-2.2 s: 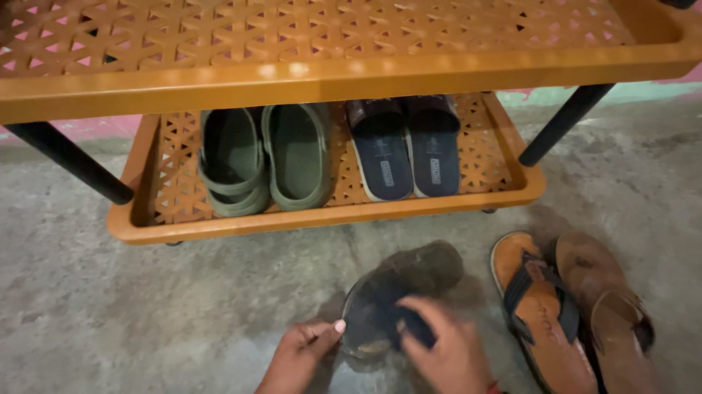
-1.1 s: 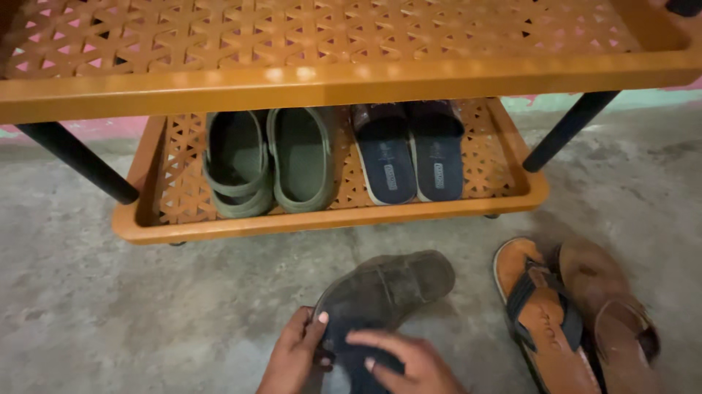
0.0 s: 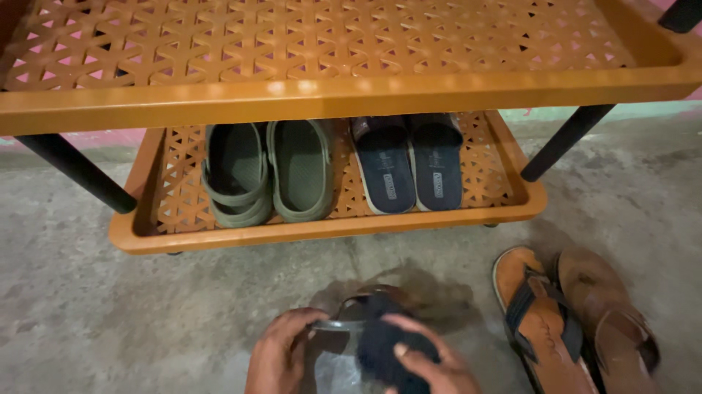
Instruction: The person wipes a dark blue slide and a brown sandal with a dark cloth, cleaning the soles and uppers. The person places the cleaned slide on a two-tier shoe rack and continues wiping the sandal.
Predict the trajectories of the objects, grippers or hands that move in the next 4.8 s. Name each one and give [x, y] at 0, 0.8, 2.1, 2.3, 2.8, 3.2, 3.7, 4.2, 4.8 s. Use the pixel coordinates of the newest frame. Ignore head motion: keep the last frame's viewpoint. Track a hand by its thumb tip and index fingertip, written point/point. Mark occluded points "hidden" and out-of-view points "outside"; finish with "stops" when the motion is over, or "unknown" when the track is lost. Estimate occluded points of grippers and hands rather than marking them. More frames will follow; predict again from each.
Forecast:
brown leather sandal: [384, 317] [387, 335] [365, 335] stops
dark cloth: [395, 350] [459, 338] [386, 368] outside outside [380, 372] [387, 380] [394, 357] [381, 356]
left hand: [306, 337]/[321, 313] [329, 346]/[334, 332] [361, 362]/[350, 327] [359, 363]/[349, 324] [360, 362]/[348, 318] [359, 362]/[347, 318] [358, 363]/[345, 316] [348, 332]/[350, 308] [363, 342]/[366, 339]
right hand: [413, 338]/[403, 316] [461, 343]/[441, 320] [399, 385]/[385, 366] outside outside outside/[372, 387] [394, 389]/[395, 382] [432, 331]/[407, 346] [390, 358]/[382, 319]

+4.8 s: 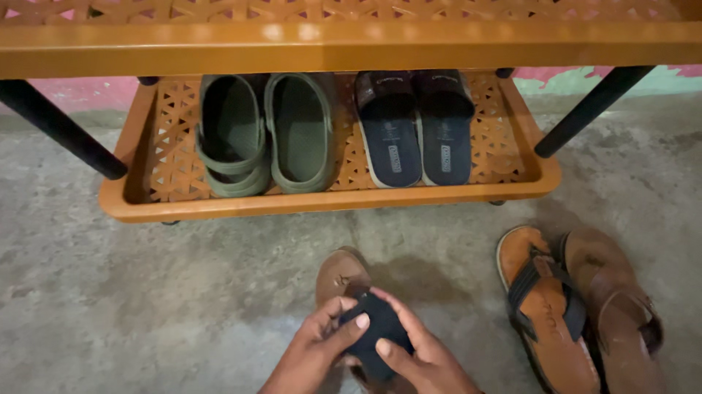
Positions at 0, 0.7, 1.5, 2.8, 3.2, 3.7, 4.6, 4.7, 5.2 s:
dark cloth: [376, 334] [386, 344] [388, 341] [375, 329] [359, 322] [393, 378] [377, 362] [368, 367] [381, 387]
left hand: [359, 319]/[361, 317] [372, 338]/[383, 330] [354, 322]/[362, 328] [360, 322]/[370, 301] [368, 332]/[341, 287] [348, 337]/[341, 295] [348, 339]/[339, 301] stops
right hand: [387, 337]/[379, 297] [395, 340]/[384, 325] [394, 360]/[392, 316] [407, 322]/[408, 317] [371, 366]/[364, 309] outside/[382, 356] [385, 383]/[368, 348] [383, 393]/[360, 362] outside/[370, 390]

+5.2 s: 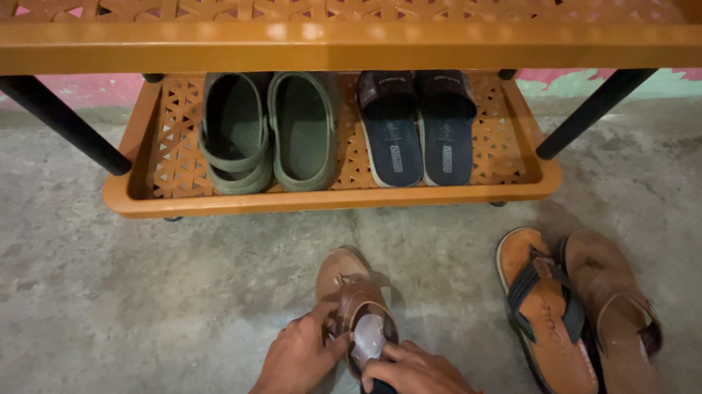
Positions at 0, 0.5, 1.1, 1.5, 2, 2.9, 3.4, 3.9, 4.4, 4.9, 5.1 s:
dark cloth: [382, 387] [380, 385] [379, 386] [369, 373] [367, 375] [387, 391] [400, 391] [405, 386] [410, 381] [407, 348] [406, 347]
left hand: [349, 339]/[339, 303] [349, 340]/[341, 302] [347, 342]/[339, 300] [344, 345]/[332, 319] [343, 344]/[327, 328] [344, 344]/[328, 328] [346, 343]/[330, 327] [347, 342]/[332, 332] [348, 351]/[333, 332] [334, 334]/[328, 310] [328, 317]/[324, 296]
right hand: outside/[371, 390] [378, 393]/[369, 386] outside [383, 388]/[366, 376] [384, 387]/[365, 374] outside/[378, 393] outside/[387, 391] outside outside/[399, 375] [413, 359]/[398, 325] [414, 353]/[397, 317]

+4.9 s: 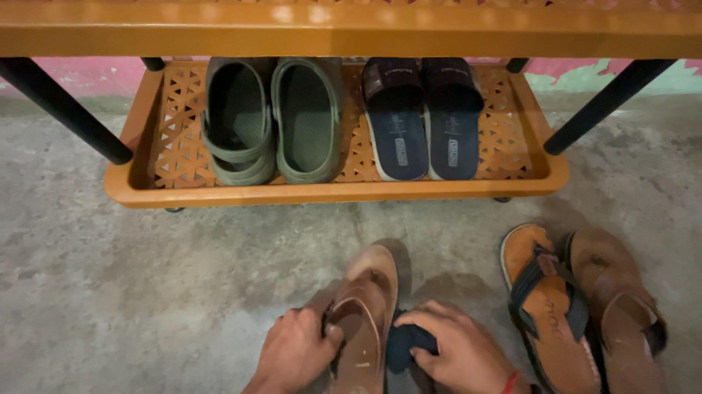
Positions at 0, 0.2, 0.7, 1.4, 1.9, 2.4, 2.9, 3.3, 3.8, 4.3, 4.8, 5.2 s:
brown leather sandal: [362, 322] [360, 306] [371, 288] [375, 283] [382, 282] [386, 280] [387, 290] [385, 294] [386, 294] [386, 295] [383, 294] [385, 290]
dark cloth: [408, 343] [407, 341] [448, 291] [439, 287] [442, 280] [426, 286] [364, 345] [351, 363] [360, 364] [366, 351] [371, 335] [383, 330]
left hand: [335, 328]/[330, 304] [330, 311]/[326, 291] [358, 336]/[314, 266] [354, 311]/[331, 289] [337, 297]/[335, 302] [341, 295]/[353, 307] [339, 305]/[351, 343] [338, 310]/[350, 337] [342, 311]/[352, 335] [336, 296]/[347, 339] [317, 279]/[340, 315] [329, 283]/[346, 298]
right hand: [415, 354]/[399, 320] [415, 348]/[398, 312] [447, 285]/[455, 260] [432, 286]/[437, 260] [440, 292]/[442, 264] [422, 301]/[417, 266] [376, 358]/[362, 328] [362, 384]/[345, 357] [370, 377]/[350, 350] [376, 364]/[360, 341] [382, 349]/[366, 320] [390, 341]/[378, 313]

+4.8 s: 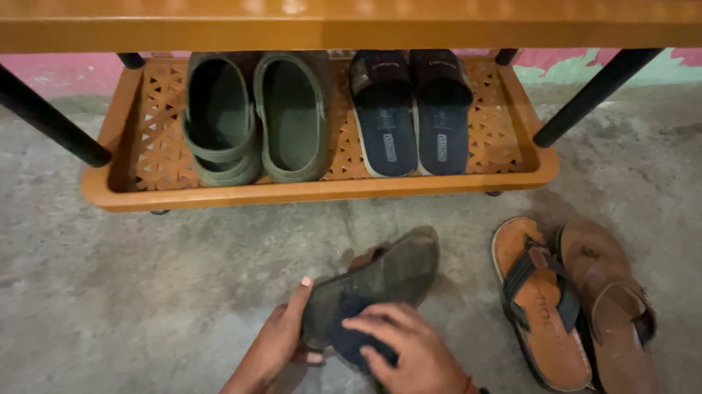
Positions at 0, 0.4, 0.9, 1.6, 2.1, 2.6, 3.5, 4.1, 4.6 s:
brown leather sandal: [373, 291] [374, 287] [361, 280] [365, 286] [370, 283] [369, 275] [365, 300] [373, 304] [370, 306]
dark cloth: [360, 334] [371, 329] [378, 315] [363, 317] [379, 307] [443, 286] [440, 280] [453, 292] [423, 301]
left hand: [304, 279]/[329, 314] [317, 283]/[335, 297] [286, 271]/[311, 280] [298, 279]/[312, 289] [321, 293]/[314, 294] [329, 306]/[316, 289] [322, 308]/[317, 273] [329, 314]/[328, 272] [331, 317]/[333, 282]
right hand: [371, 348]/[355, 320] [379, 340]/[367, 312] [382, 345]/[369, 296] [378, 341]/[359, 307] [393, 323]/[387, 282] [446, 295]/[444, 259] [437, 285]/[438, 251] [451, 299]/[442, 264] [433, 314]/[413, 282]

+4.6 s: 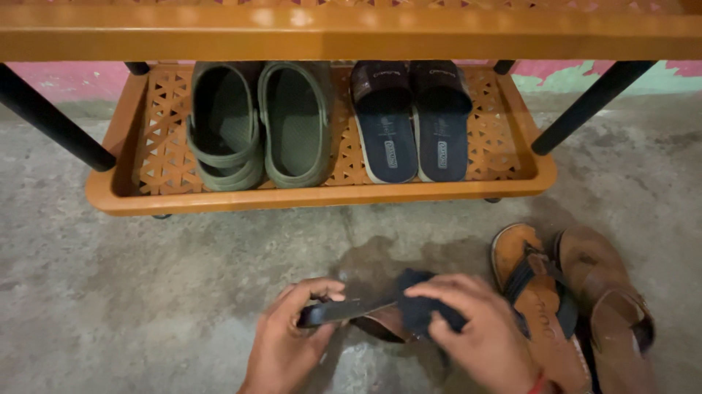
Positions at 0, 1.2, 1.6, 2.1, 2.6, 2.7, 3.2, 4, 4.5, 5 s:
brown leather sandal: [373, 311] [372, 293] [364, 291] [353, 294] [344, 286] [336, 283] [376, 298] [381, 295] [382, 293] [376, 287]
dark cloth: [426, 306] [423, 317] [402, 324] [402, 325] [427, 303] [455, 293] [373, 327] [387, 320] [400, 312] [421, 334]
left hand: [334, 322]/[336, 286] [341, 350]/[328, 264] [343, 334]/[318, 270] [311, 286]/[291, 281] [291, 280]/[279, 281] [292, 281]/[273, 270] [366, 355]/[346, 259] [364, 352]/[346, 273] [385, 360]/[352, 268] [360, 343]/[361, 273]
right hand: [435, 319]/[416, 288] [413, 325]/[423, 290] [392, 328]/[402, 301] [399, 331]/[416, 295] [440, 312]/[435, 285] [461, 295]/[460, 273] [383, 352]/[364, 307] [393, 333]/[382, 295] [395, 314]/[398, 282] [415, 347]/[406, 311]

